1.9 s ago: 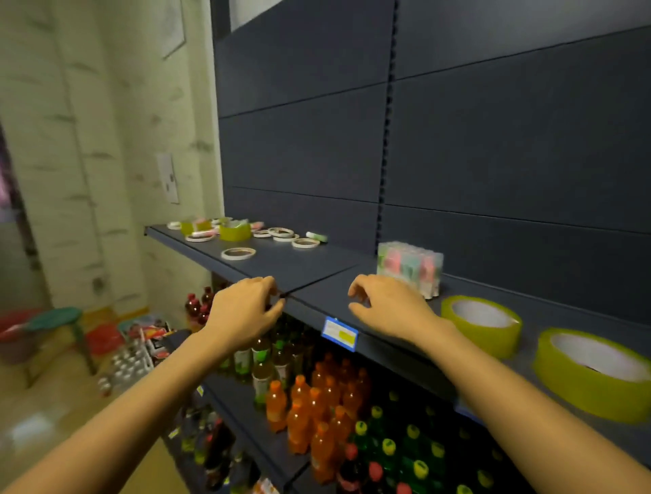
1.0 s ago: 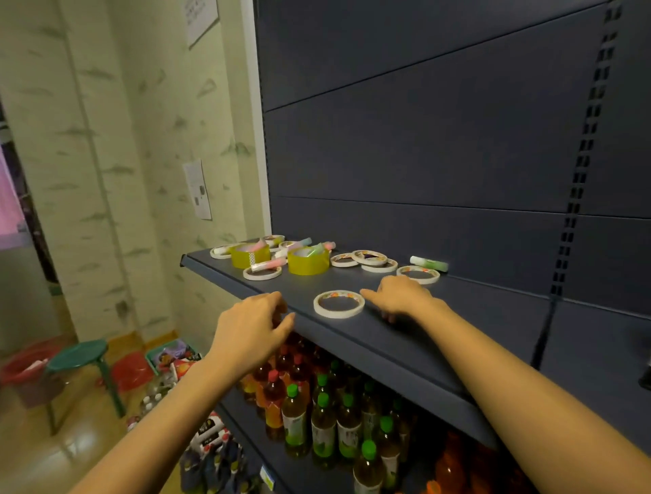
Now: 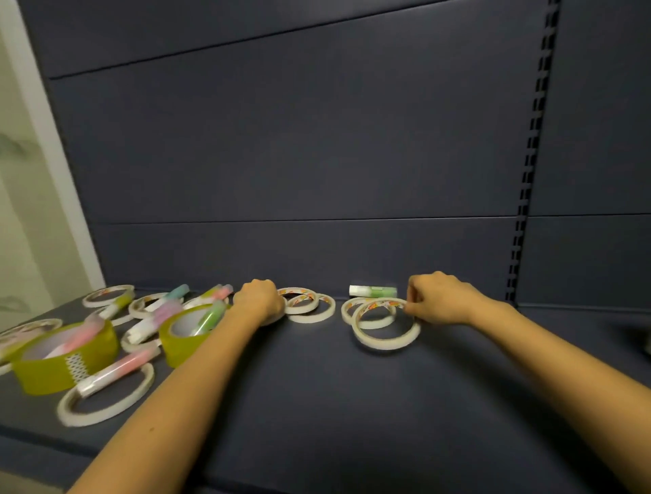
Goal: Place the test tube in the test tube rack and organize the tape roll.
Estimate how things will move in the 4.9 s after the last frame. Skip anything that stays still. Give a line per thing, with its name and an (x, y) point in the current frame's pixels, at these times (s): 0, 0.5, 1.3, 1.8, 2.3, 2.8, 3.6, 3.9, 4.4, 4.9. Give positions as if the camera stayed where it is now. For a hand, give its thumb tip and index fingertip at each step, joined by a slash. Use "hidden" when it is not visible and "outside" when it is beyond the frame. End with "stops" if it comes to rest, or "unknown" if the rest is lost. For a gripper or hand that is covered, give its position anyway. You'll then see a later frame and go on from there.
thin white tape roll: (387, 324) (442, 333) hidden hidden hidden hidden hidden hidden hidden hidden
thin white tape roll: (296, 299) (349, 291) outside hidden outside outside outside stops
left hand: (278, 296)/(264, 300) (327, 279)/(309, 296) outside unknown
right hand: (399, 306)/(410, 305) (463, 316)/(477, 329) unknown

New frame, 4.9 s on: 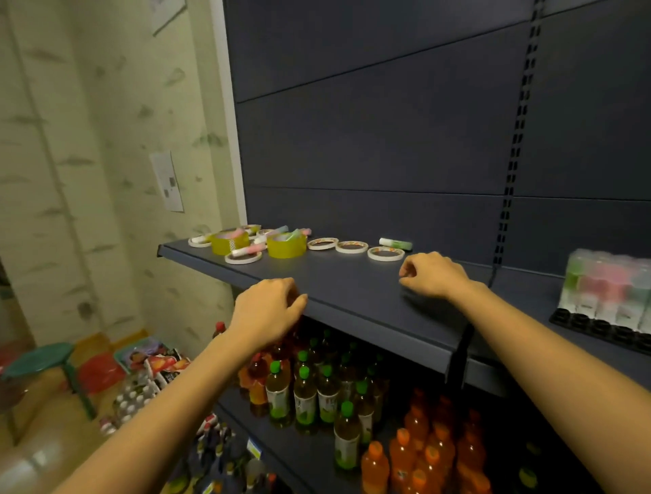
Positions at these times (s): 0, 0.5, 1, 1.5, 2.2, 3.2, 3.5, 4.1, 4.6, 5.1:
thin white tape roll: (386, 254) (384, 254) (392, 255) (413, 261) (545, 297) hidden hidden hidden hidden hidden
thin white tape roll: (352, 247) (352, 247) (352, 247) (356, 246) (451, 260) outside hidden hidden outside outside
left hand: (309, 287)/(298, 291) (297, 257)/(290, 264) (326, 242)/(320, 249) (351, 244)/(349, 245) (433, 258)/(438, 258) unknown
right hand: (400, 277)/(400, 278) (391, 245)/(402, 250) (393, 243)/(410, 249) (410, 245)/(434, 263) (565, 285)/(595, 321) unknown

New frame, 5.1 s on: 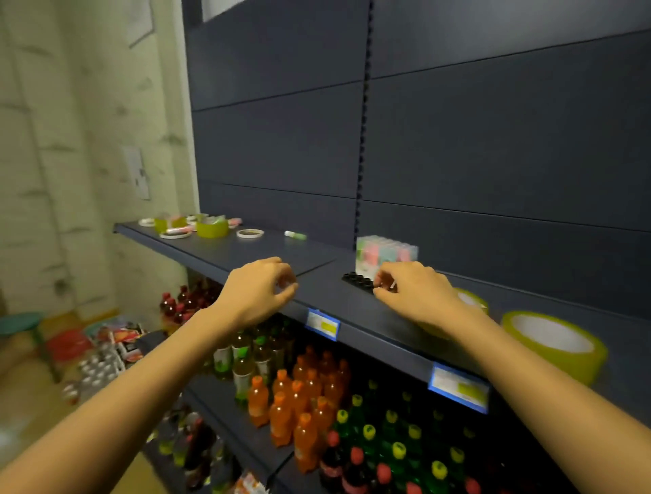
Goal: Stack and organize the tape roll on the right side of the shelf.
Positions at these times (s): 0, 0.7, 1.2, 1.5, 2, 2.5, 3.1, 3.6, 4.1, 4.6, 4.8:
thin white tape roll: (250, 233) (250, 233) (250, 233) (250, 233) (254, 236) (267, 241) (312, 259) (330, 259) (371, 255) (555, 304) outside
green and white test tube: (295, 235) (295, 235) (295, 235) (294, 235) (281, 230) (287, 245) (360, 261) (393, 271) stops
left hand: (301, 278)/(297, 276) (182, 256)/(184, 254) (210, 229)/(211, 230) (218, 228)/(217, 230) (242, 225)/(239, 229) (254, 231)/(246, 233) (296, 242)/(292, 244) (316, 243)/(312, 245) (354, 240)/(350, 240) (523, 279)/(516, 281) (647, 313)/(639, 315)
right hand: (374, 281)/(371, 279) (255, 242)/(259, 243) (283, 229)/(285, 227) (290, 233)/(297, 230) (273, 220)/(281, 219) (280, 233)/(288, 232) (355, 247)/(367, 239) (389, 253)/(400, 249) (414, 257)/(421, 253) outside outside

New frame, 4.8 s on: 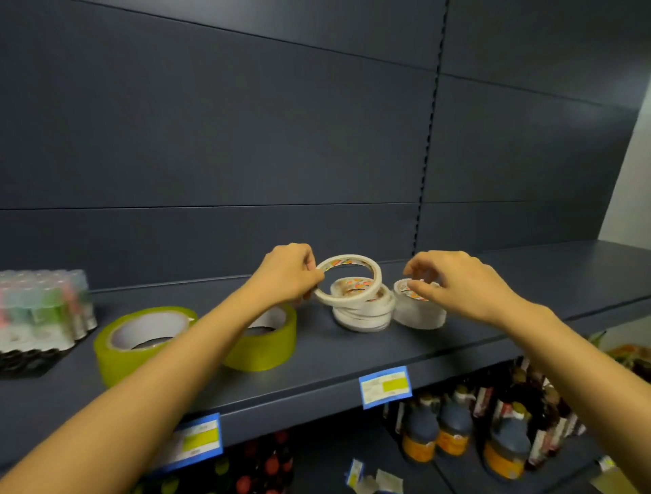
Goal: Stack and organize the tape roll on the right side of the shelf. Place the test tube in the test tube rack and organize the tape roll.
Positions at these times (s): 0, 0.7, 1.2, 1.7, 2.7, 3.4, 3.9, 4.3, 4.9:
thin white tape roll: (348, 280) (373, 288) stops
left hand: (316, 271)/(313, 275) (188, 281)/(173, 277) outside unknown
right hand: (404, 280)/(402, 275) (265, 290)/(257, 281) outside unknown

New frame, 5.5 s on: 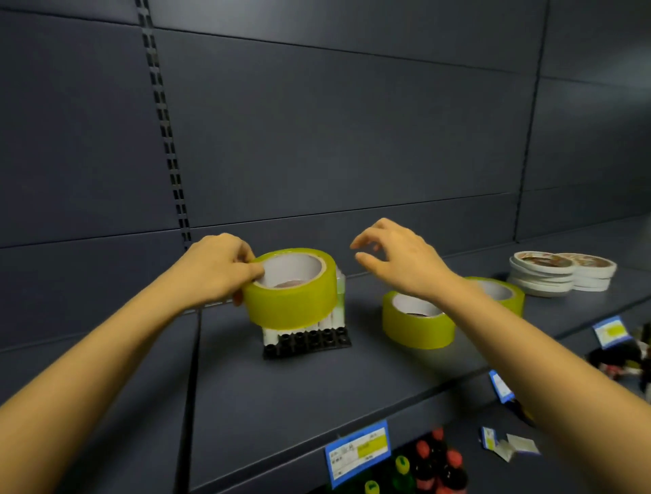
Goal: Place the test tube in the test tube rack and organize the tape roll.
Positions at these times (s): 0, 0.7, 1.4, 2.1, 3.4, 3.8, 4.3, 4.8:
wide yellow tape roll: (291, 288) (425, 294) hidden hidden hidden (426, 291) stops
pink and white test tube: outside outside outside outside outside outside (290, 404) (299, 318)
thin white tape roll: outside outside outside outside outside outside (127, 451) (181, 378)
left hand: (260, 267)/(256, 281) (399, 272)/(386, 287) outside unknown
right hand: (354, 249)/(349, 243) (463, 247)/(453, 246) (84, 423)/(61, 403) outside outside outside (292, 392)/(299, 370) (295, 305)/(304, 282)

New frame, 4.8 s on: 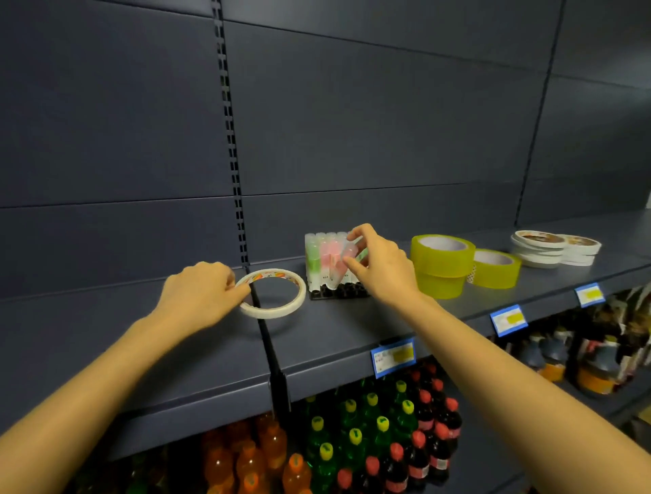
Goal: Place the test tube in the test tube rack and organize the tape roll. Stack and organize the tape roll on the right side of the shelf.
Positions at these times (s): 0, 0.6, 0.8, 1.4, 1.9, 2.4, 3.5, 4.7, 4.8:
pink and white test tube: (343, 265) (325, 266) (325, 266) (325, 266) hidden hidden hidden hidden hidden
thin white tape roll: (271, 293) (323, 227) (382, 218) (572, 218) (582, 226) (595, 226) hidden hidden hidden
left hand: (246, 276)/(225, 295) (281, 221)/(266, 240) (334, 214)/(318, 231) (512, 214)/(500, 228) (527, 221)/(515, 229) (409, 232)/(390, 233) unknown
right hand: (342, 253)/(349, 236) (336, 235)/(326, 227) (395, 215)/(383, 209) (574, 207)/(560, 209) (606, 218)/(593, 220) (472, 228)/(456, 225) outside outside outside

